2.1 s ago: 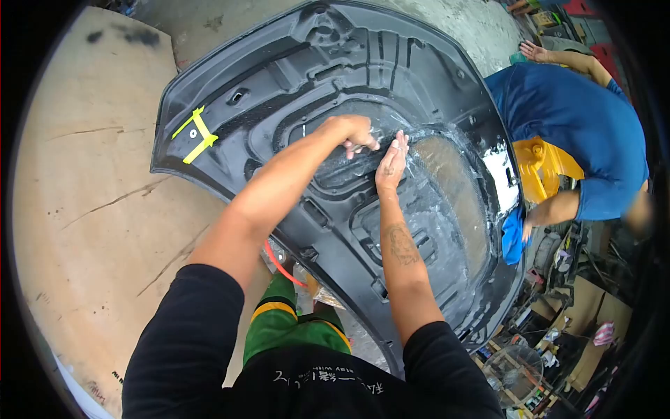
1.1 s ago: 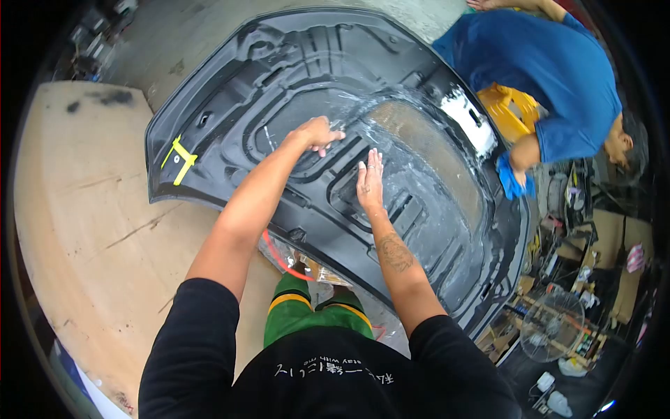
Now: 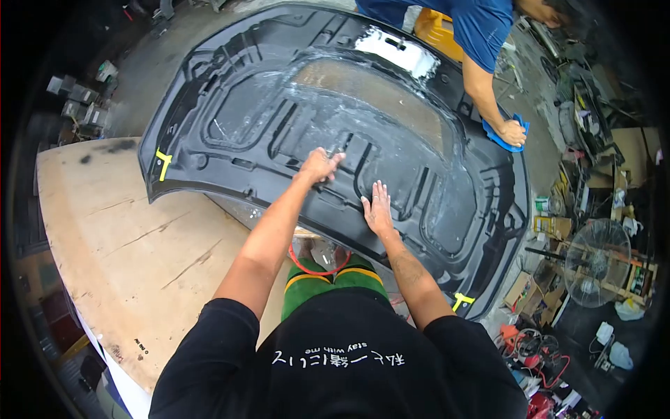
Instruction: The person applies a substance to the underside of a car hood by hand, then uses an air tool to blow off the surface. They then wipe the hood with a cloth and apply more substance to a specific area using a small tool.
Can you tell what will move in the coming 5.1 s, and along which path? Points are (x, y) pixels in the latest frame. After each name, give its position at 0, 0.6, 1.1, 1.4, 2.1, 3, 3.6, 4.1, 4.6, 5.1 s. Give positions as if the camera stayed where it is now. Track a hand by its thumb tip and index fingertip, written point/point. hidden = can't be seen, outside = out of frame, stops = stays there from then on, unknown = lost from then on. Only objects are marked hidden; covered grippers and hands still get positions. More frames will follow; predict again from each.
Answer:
metal air blow gun with red hose: (333, 154) (372, 182) (347, 136) (255, 127) (260, 59) (216, 118) (214, 107) (250, 132) (336, 157) (417, 195)
left hand: (346, 152)/(331, 168) (386, 189)/(366, 200) (360, 131)/(343, 149) (266, 116)/(258, 137) (270, 60)/(256, 72) (218, 125)/(204, 127) (221, 112)/(206, 119) (260, 137)/(243, 144) (349, 162)/(331, 168) (427, 203)/(406, 207)
right hand: (363, 196)/(376, 181) (385, 206)/(391, 190) (384, 213)/(391, 196) (371, 196)/(381, 177) (294, 58)/(301, 58) (231, 137)/(233, 125) (232, 159)/(236, 142) (267, 176)/(276, 156) (333, 209)/(345, 190) (407, 232)/(423, 217)

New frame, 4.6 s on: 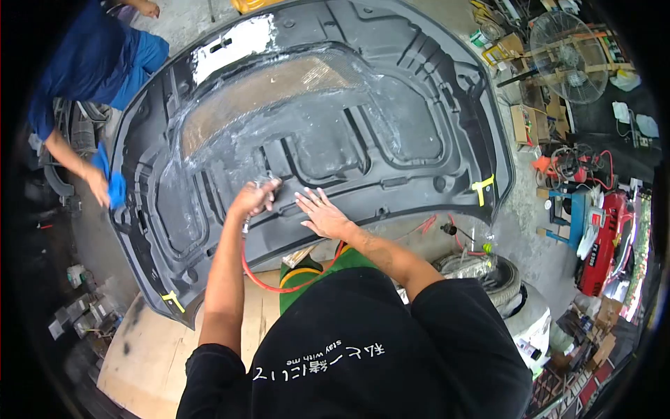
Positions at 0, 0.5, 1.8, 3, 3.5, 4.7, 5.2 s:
metal air blow gun with red hose: (264, 184) (354, 148) (420, 153) (432, 123) (459, 135) (511, 192) (537, 186)
left hand: (276, 178)/(269, 196) (368, 146)/(355, 166) (430, 152)/(418, 153) (433, 127)/(427, 124) (467, 137)/(457, 137) (517, 197)/(506, 192) (544, 188)/(535, 182)
right hand: (303, 221)/(298, 198) (378, 180)/(381, 155) (464, 204)/(478, 186) (455, 119)/(456, 100) (455, 121)/(456, 103) (512, 182)/(523, 171) (508, 158)/(508, 143)

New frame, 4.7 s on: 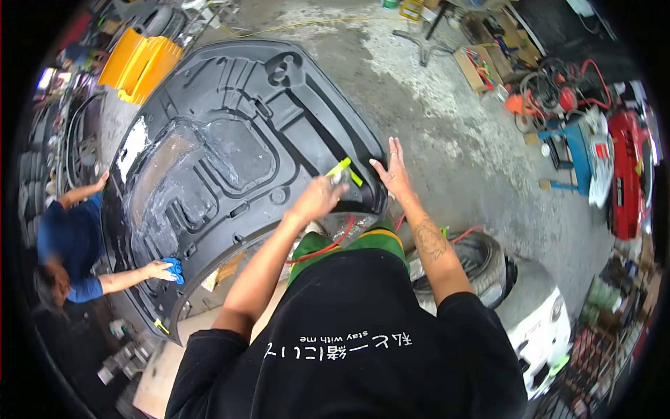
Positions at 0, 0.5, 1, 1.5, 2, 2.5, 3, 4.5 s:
metal air blow gun with red hose: (337, 180) (375, 155) (335, 145) (335, 92) (282, 66) (242, 52) (201, 41) (190, 61)
left hand: (345, 183)/(335, 181) (388, 152)/(379, 148) (341, 137)/(347, 143) (334, 81)/(350, 84) (281, 56)/(295, 55) (240, 47)/(253, 42) (199, 35)/(207, 32) (186, 57)/(190, 59)
right hand: (372, 158)/(393, 134) (358, 129)/(360, 109) (327, 88)/(328, 65) (320, 80)/(300, 71) (276, 62)/(258, 57) (232, 59)/(215, 58) (201, 64)/(184, 68) (182, 83)/(169, 95)

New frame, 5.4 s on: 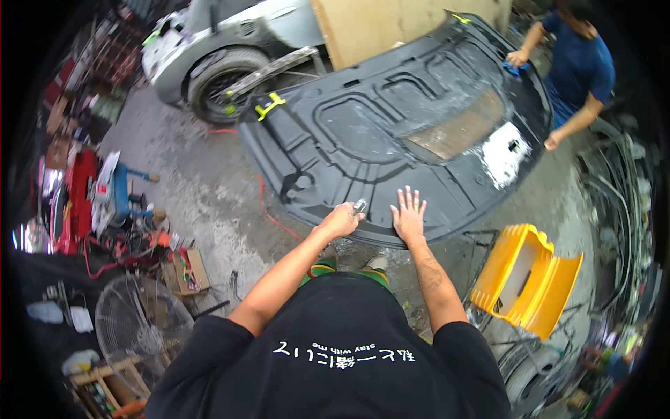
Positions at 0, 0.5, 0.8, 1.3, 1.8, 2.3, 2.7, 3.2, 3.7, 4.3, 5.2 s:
metal air blow gun with red hose: (358, 207) (264, 183) (241, 179) (241, 169) (223, 164) (238, 163) (217, 166) (209, 178) (220, 172) (230, 154) (217, 175)
left hand: (360, 210)/(354, 210) (269, 186)/(268, 188) (247, 177)/(250, 180) (245, 168)/(246, 171) (227, 162)/(231, 164) (241, 161)/(244, 163) (221, 165)/(224, 166) (212, 176)/(209, 180) (222, 171)/(217, 173) (233, 154)/(231, 157) (222, 171)/(220, 176)
right hand: (392, 204)/(401, 187) (328, 202)/(340, 183) (311, 189)/(325, 173) (295, 164)/(302, 148) (261, 141)/(247, 148) (264, 146)/(248, 152) (307, 148)/(293, 153) (294, 152)/(301, 139) (272, 156)/(278, 139) (276, 119)/(286, 103) (270, 111)/(278, 96)

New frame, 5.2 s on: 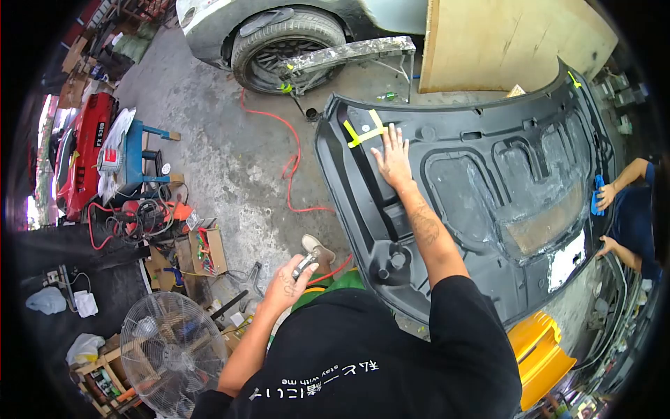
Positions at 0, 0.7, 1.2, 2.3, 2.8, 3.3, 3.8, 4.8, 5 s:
metal air blow gun with red hose: (305, 264) (290, 238) (297, 232) (456, 371) (450, 357) (459, 349) (472, 354) (480, 364) (471, 366)
left hand: (315, 264)/(307, 262) (298, 239)/(291, 237) (302, 239)/(298, 235) (457, 379)/(441, 375) (451, 367)/(437, 362) (463, 356)/(448, 358) (475, 360)/(462, 362) (484, 369)/(468, 374) (477, 371)/(460, 375)
right hand: (372, 147)/(386, 125) (346, 157)/(348, 141) (347, 226)/(360, 211) (436, 365)/(450, 361) (477, 343)/(475, 340) (502, 323)/(499, 323) (514, 320)/(513, 322) (531, 312)/(525, 311) (518, 320)/(514, 319)

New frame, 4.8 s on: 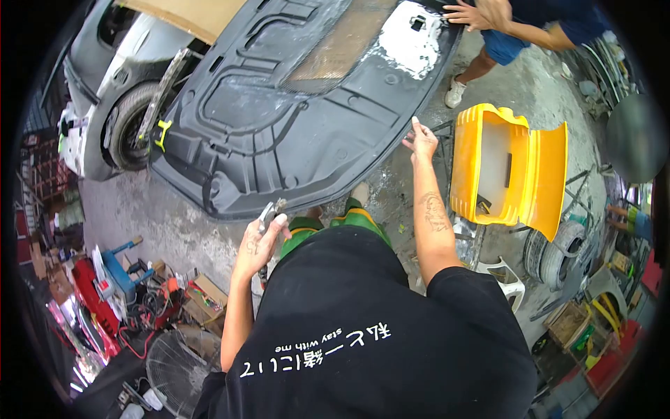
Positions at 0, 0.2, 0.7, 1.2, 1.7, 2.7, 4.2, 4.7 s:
metal air blow gun with red hose: (270, 212) (258, 221) (227, 239) (223, 240) (207, 232) (221, 197) (340, 137) (262, 192)
left hand: (283, 214)/(283, 234) (271, 222)/(275, 240) (235, 242)/(241, 253) (226, 240)/(229, 246) (210, 232)/(215, 234) (225, 193)/(229, 195) (331, 141)/(329, 135) (264, 198)/(261, 193)
right hand: (413, 114)/(412, 121) (400, 134)/(400, 139) (346, 187)/(348, 188) (260, 225)/(263, 207) (242, 220)/(248, 194) unknown

